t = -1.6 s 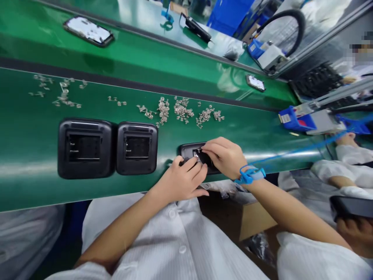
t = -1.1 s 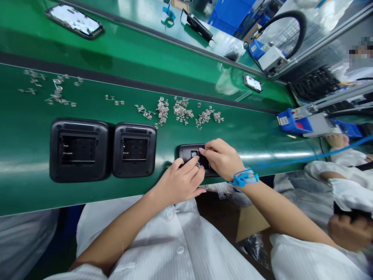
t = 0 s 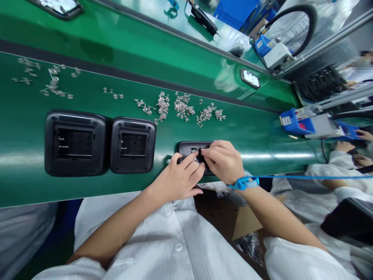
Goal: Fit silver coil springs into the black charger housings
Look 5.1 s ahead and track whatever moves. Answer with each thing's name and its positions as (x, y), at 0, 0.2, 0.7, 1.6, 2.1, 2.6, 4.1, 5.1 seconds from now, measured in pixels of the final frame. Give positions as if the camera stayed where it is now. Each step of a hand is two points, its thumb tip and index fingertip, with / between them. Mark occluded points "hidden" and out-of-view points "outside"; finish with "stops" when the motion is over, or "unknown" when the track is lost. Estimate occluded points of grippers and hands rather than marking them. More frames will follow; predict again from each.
black charger housing: (197, 158) (199, 159) (194, 174) (174, 150) (149, 156) (88, 150) (84, 151) (84, 151)
black charger housing: (133, 145) (133, 145) (133, 145) (133, 145) (99, 150) outside hidden hidden
left hand: (202, 191)/(202, 166) (205, 192)/(203, 166) (194, 224)/(205, 195) (201, 195)/(186, 158) (174, 186)/(157, 160) (119, 174)/(99, 158) (163, 172)/(162, 163) (163, 171)/(162, 161)
right hand: (205, 152)/(200, 156) (212, 144)/(214, 140) (212, 132)/(214, 131) (209, 135)/(209, 133) (203, 135)/(202, 127) (198, 125)/(194, 124) (206, 123)/(206, 126) (214, 119)/(215, 119)

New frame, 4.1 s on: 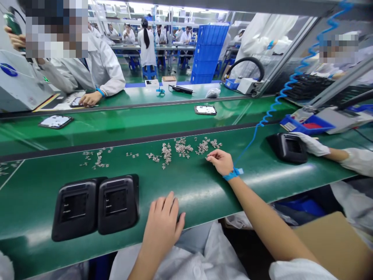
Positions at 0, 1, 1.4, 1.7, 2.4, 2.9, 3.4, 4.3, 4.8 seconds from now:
black charger housing: (288, 148) (288, 148) (288, 148) (288, 148) (288, 148) (288, 148) (288, 148) (287, 139) (246, 167)
right hand: (206, 156)/(208, 157) (211, 150)/(213, 149) (211, 150)/(214, 150) (216, 147)/(216, 148) (203, 161)/(202, 162) (202, 160)/(206, 163) (209, 158)/(206, 161) (274, 130)/(274, 129) (238, 163)/(236, 163)

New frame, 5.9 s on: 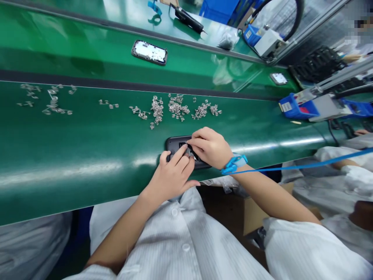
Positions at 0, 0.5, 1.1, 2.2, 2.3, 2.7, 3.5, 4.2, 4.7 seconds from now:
black charger housing: (186, 152) (186, 152) (120, 163) (39, 158) (39, 158) (39, 158) (39, 158) hidden hidden
tangled bunch of silver coil springs: (206, 110) (206, 110) (201, 114) (207, 57) (196, 36) (209, 22) (156, 40) (155, 45) (155, 52)
left hand: (200, 181)/(192, 160) (200, 180)/(192, 158) (132, 190)/(121, 166) (194, 63)/(194, 40) (184, 62)/(179, 39) (175, 52)/(175, 56) (155, 18)/(158, 27) (151, 25)/(150, 36) (157, 23)/(148, 15)
right hand: (192, 142)/(187, 144) (193, 145)/(189, 148) (197, 116)/(197, 114) (227, 21)/(216, 49) outside/(205, 28) outside/(219, 6) (150, 35)/(148, 43) (160, 40)/(158, 52) (158, 57)/(160, 68)

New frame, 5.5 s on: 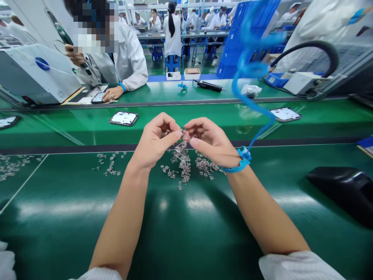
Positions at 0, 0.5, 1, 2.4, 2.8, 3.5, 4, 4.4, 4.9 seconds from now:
tangled bunch of silver coil springs: (182, 144) (185, 141) (187, 139) (185, 139) (181, 142) (187, 147) (184, 140) (188, 138) (188, 136)
left hand: (185, 132)/(174, 131) (186, 135)/(179, 132) (184, 139)/(177, 134) (189, 142)/(190, 137) (183, 139)/(181, 138) (172, 151)/(171, 152) (192, 144)/(189, 139) (189, 132)/(187, 134) (186, 133)/(184, 130)
right hand: (186, 149)/(185, 131) (193, 133)/(187, 136) (198, 136)/(191, 141) (193, 140)/(194, 140) (201, 135)/(195, 143) (188, 140)/(185, 141) (185, 137)/(190, 138) (190, 134)/(196, 130) (200, 133)/(190, 134)

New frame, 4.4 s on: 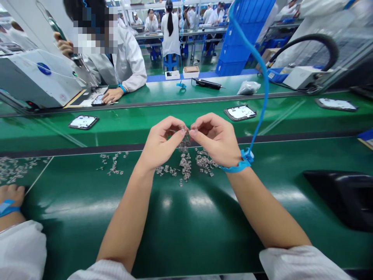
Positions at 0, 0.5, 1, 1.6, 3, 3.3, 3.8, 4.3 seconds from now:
tangled bunch of silver coil springs: (186, 136) (186, 135) (186, 142) (185, 136) (192, 142) (188, 143) (190, 138) (190, 137)
left hand: (187, 131)/(185, 133) (184, 132)/(182, 129) (195, 137)/(189, 130) (186, 125)/(180, 122) (200, 139)/(192, 139) (200, 135)/(188, 139) (201, 144)/(193, 132) (201, 140)/(199, 132)
right hand: (188, 132)/(194, 129) (197, 131)/(188, 133) (198, 138)/(188, 142) (194, 137)/(191, 140) (195, 137)/(192, 140) (197, 137)/(192, 142) (193, 133)/(198, 134) (195, 130)/(200, 134)

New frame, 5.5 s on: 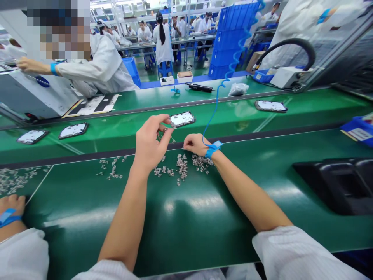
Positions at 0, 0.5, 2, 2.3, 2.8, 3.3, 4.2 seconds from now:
tangled bunch of silver coil springs: (166, 132) (177, 137) (189, 135) (189, 136) (189, 138) (186, 139) (172, 156)
left hand: (170, 129)/(171, 119) (175, 134)/(179, 125) (186, 138)/(186, 140) (183, 139)/(188, 135) (183, 136)/(185, 137) (186, 136)/(187, 138) (168, 154)/(173, 154)
right hand: (186, 147)/(186, 149) (181, 138)/(181, 142) (199, 128)/(194, 130) (202, 131)/(192, 132) (195, 133)/(193, 140) (190, 132)/(191, 139) (219, 143)/(218, 141)

